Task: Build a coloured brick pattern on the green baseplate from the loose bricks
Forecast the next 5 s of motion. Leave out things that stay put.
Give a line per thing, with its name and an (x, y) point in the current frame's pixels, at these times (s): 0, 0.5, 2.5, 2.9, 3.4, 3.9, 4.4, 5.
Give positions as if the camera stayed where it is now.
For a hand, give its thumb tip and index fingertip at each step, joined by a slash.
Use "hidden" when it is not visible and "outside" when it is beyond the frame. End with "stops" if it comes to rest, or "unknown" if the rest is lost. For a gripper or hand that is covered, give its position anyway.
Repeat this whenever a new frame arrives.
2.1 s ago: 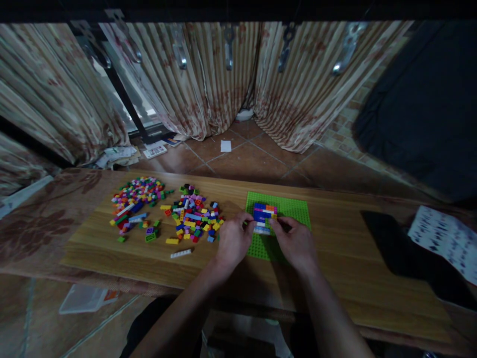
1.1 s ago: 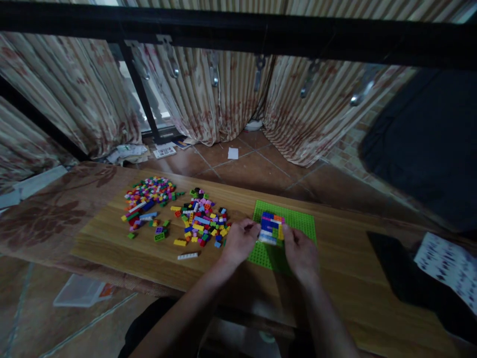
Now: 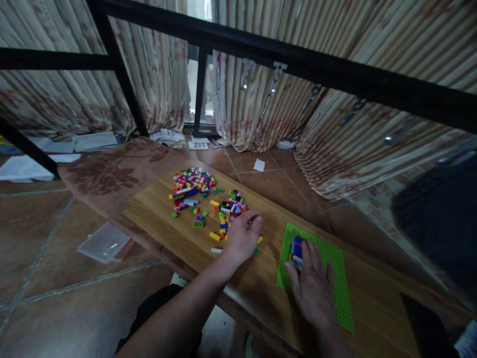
long light blue brick: (192, 202) hidden (334, 351) outside outside outside outside (331, 325)
left hand: (262, 219)/(265, 216) (205, 190)/(212, 190) (202, 205)/(201, 202) (205, 217)/(203, 209) (224, 238)/(206, 223) (237, 239)/(222, 221) outside (320, 319)/(317, 311)
right hand: (291, 263)/(306, 243) (288, 264)/(304, 242) outside/(326, 347) outside/(336, 343) outside outside outside (339, 331)/(330, 315)

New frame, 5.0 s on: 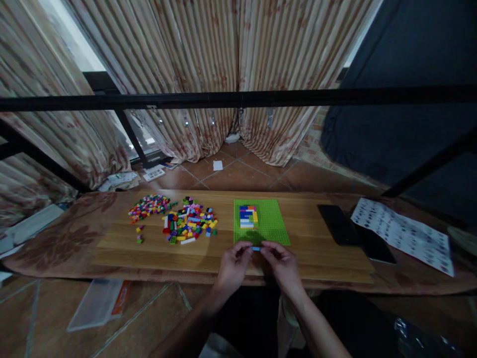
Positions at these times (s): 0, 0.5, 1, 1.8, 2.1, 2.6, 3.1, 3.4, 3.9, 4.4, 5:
long light blue brick: (256, 249) (251, 231) (253, 229) (220, 248) (192, 254) (188, 240) (189, 240) (188, 240) stops
small light blue brick: hidden hidden hidden hidden hidden hidden hidden hidden (193, 214) (209, 224) (258, 224)
left hand: (252, 249)/(254, 246) (246, 232)/(246, 231) (247, 231)/(249, 231) (214, 243)/(217, 242) (184, 249)/(189, 246) (181, 242)/(184, 238) (183, 243)/(184, 237) (183, 243)/(184, 237) (183, 242)/(185, 237) (181, 242)/(183, 238) (240, 230)/(243, 218)
right hand: (261, 249)/(262, 245) (257, 232)/(258, 232) (259, 228)/(259, 228) (236, 246)/(233, 245) (209, 240)/(204, 237) (209, 241)/(203, 239) (214, 230)/(211, 226) (208, 232)/(205, 231) (195, 215)/(190, 216) (212, 223)/(212, 221) (262, 222)/(261, 223)

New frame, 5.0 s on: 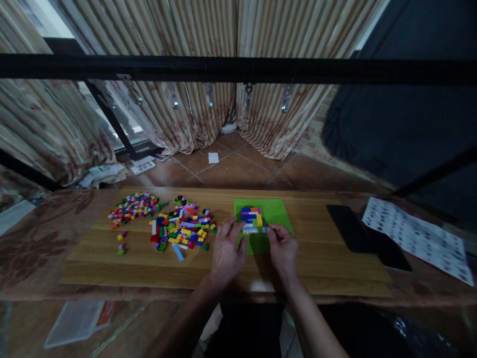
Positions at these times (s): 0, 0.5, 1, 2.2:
left hand: (243, 238)/(246, 224) (248, 240)/(254, 225) (246, 242)/(254, 225) (257, 241)/(263, 228)

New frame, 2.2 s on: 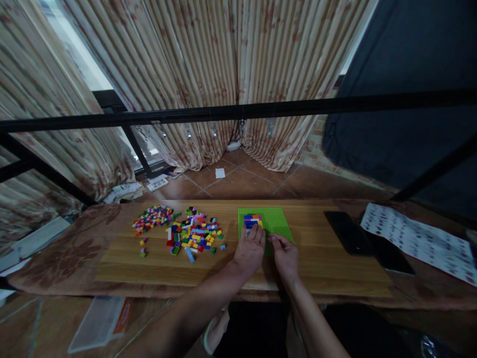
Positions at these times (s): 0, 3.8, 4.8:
long yellow brick: hidden (226, 256) (186, 260)
left hand: (259, 243)/(265, 232) (219, 260)/(223, 258) (179, 264)/(183, 259)

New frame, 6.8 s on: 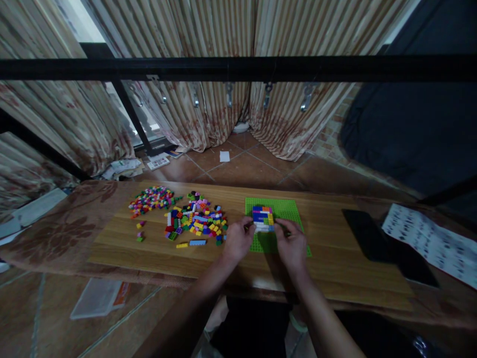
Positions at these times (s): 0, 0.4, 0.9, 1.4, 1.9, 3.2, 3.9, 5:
long white brick: (263, 229) (262, 229) (261, 228) (260, 242) stops
long light blue brick: (198, 243) (198, 243) (198, 243) (198, 243) (198, 243) (262, 227) (262, 227) (262, 248)
green baseplate: (275, 224) (275, 224) (275, 224) (275, 224) (275, 224) (275, 224) (275, 224) (275, 235)
left hand: (254, 226)/(256, 222) (254, 226)/(256, 221) (255, 227)/(254, 222) (212, 238)/(216, 232) (193, 250)/(199, 242) (253, 228)/(255, 230) (253, 227)/(254, 223) (252, 250)/(254, 228)
right hand: (277, 225)/(275, 221) (270, 222)/(274, 220) (267, 222)/(271, 221) (288, 237)/(286, 234) (289, 280)/(287, 274) (269, 230)/(265, 226) (272, 224)/(272, 223) (292, 253)/(292, 237)

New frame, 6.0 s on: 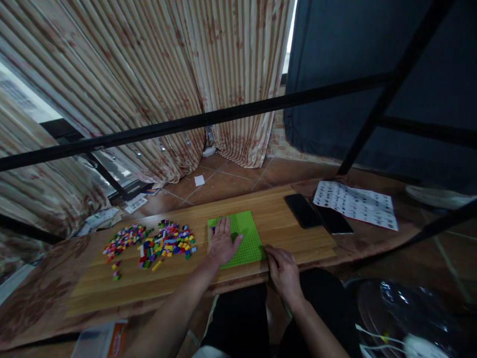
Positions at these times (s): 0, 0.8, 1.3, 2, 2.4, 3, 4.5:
left hand: (241, 235)/(229, 218) (225, 246)/(210, 227) (197, 324)/(193, 294) (216, 243)/(215, 231) (218, 246)/(217, 233) (218, 249)/(216, 238) unknown
right hand: (271, 256)/(264, 251) (274, 257)/(269, 251) (263, 250)/(265, 244) (229, 231)/(233, 231) (231, 232)/(235, 232) (236, 235)/(237, 237) (238, 233)/(239, 233)

